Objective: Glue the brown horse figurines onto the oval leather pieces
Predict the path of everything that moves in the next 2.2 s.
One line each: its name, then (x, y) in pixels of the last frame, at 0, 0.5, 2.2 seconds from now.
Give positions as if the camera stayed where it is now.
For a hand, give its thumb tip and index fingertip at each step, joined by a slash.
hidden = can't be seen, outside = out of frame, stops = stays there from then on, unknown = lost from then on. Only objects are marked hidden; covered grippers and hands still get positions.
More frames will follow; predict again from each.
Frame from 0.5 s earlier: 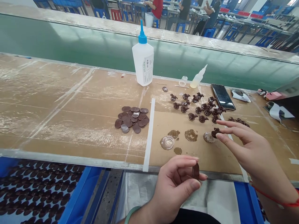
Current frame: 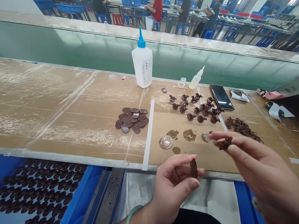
brown oval leather piece: (193, 169) (208, 186) (221, 190)
brown horse figurine: (226, 144) (220, 175) (230, 190)
left hand: (201, 185)/(192, 159) (221, 207)/(206, 176) (240, 215)/(219, 186)
right hand: (226, 146)/(218, 144) (221, 175)/(208, 169) (229, 193)/(221, 186)

